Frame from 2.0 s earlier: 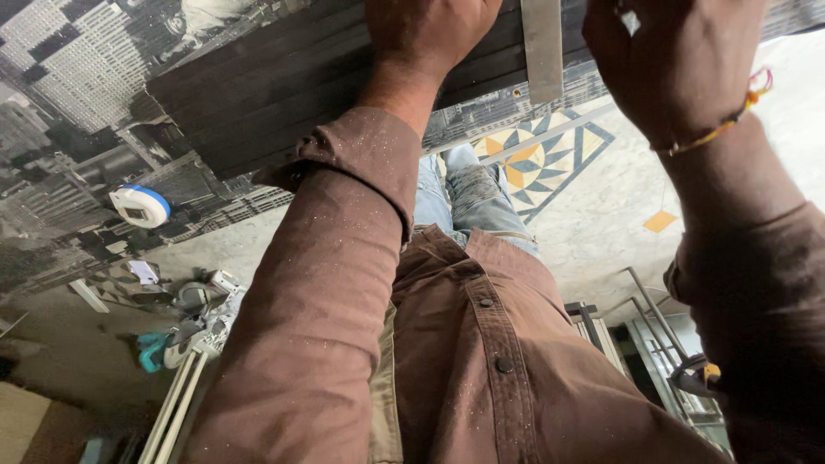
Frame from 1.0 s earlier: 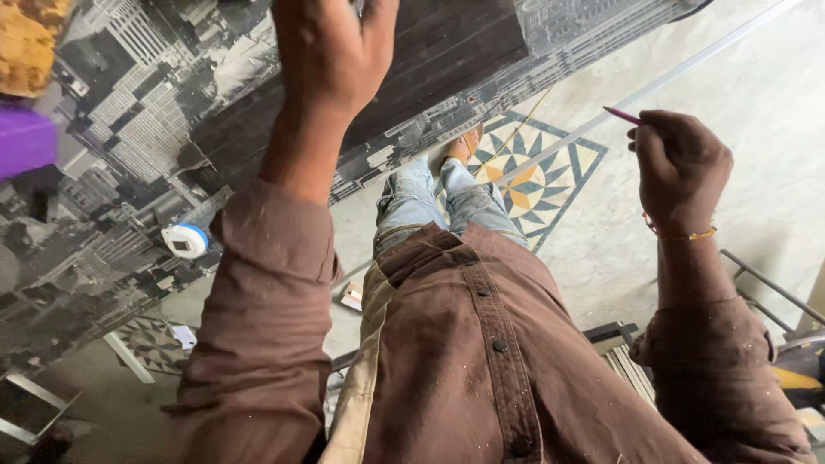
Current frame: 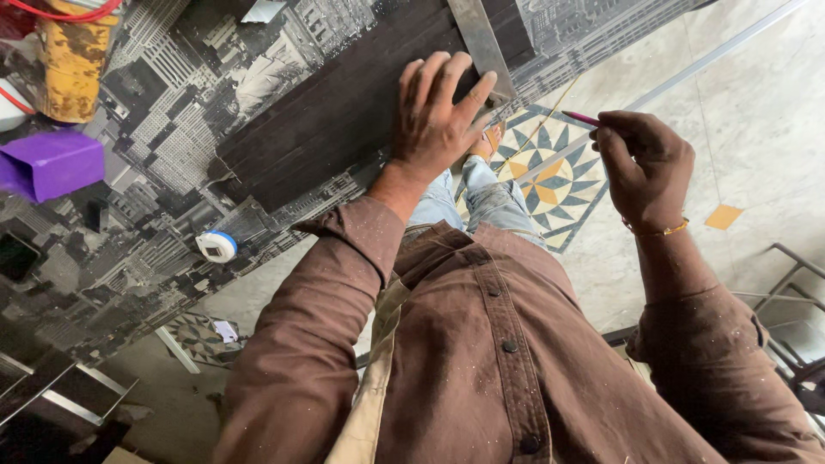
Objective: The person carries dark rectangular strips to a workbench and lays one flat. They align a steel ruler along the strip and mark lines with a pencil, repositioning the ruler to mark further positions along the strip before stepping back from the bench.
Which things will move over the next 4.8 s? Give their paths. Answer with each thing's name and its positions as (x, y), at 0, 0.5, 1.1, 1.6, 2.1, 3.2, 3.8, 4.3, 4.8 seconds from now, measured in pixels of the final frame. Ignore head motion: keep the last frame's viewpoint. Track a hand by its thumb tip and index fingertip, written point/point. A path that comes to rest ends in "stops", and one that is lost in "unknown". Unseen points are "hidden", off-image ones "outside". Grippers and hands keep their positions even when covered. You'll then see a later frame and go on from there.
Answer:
pink pencil: (588, 120) (572, 78) (514, 36) (543, 109) (508, 32) (541, 91) (518, 46) (543, 100) (509, 38)
right hand: (607, 130)/(604, 120) (595, 96)/(585, 76) (532, 55)/(521, 36) (553, 117)/(540, 108) (527, 49)/(516, 34) (557, 101)/(546, 85) (534, 63)/(522, 44) (549, 97)/(540, 92) (526, 67)/(515, 48)

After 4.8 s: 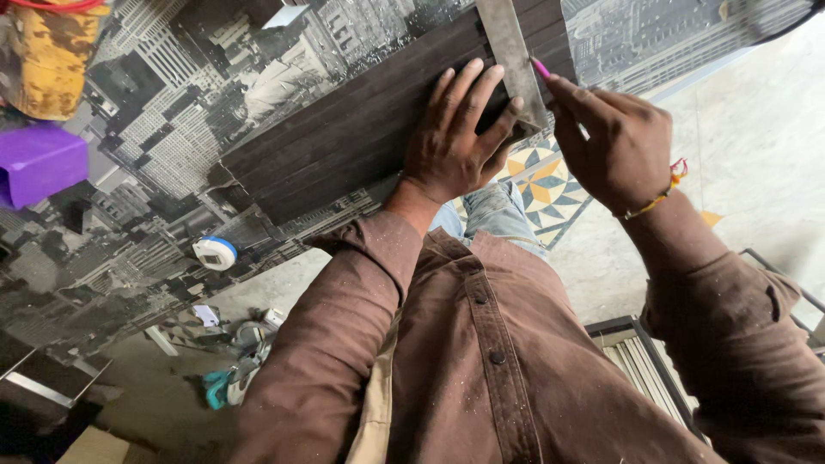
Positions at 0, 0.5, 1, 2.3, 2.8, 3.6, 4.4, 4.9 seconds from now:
steel try square ruler: (512, 62) (506, 60) outside outside stops
pink pencil: (544, 72) (599, 175) (605, 27) outside stops
hammer: hidden hidden hidden hidden (643, 168) (588, 93) (610, 123) (587, 143)
left hand: (510, 136)/(521, 97) (504, 150)/(503, 112) outside (444, 94)/(401, 36) (451, 53)/(412, 36) (458, 46)/(415, 39) (469, 56)/(419, 24) (471, 59)/(417, 19)
right hand: (560, 106)/(551, 86) (614, 197)/(606, 174) (627, 32)/(617, 25) unknown

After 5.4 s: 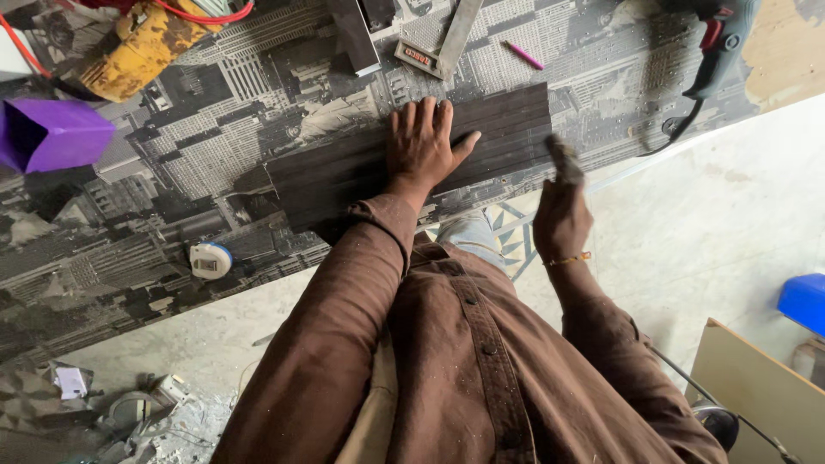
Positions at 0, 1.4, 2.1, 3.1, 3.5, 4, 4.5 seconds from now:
hammer: (563, 200) (364, 150) (391, 178) (494, 99) outside outside hidden
left hand: (477, 132)/(444, 105) (444, 190)/(405, 141) (437, 178)/(412, 163) (424, 191)/(388, 147) (387, 249)/(334, 239) (397, 365)/(383, 385) (300, 402)/(301, 395)
right hand: (559, 184)/(575, 171) (358, 162)/(319, 134) (366, 190)/(329, 176) (491, 124)/(476, 66) outside outside (191, 192)/(128, 158)

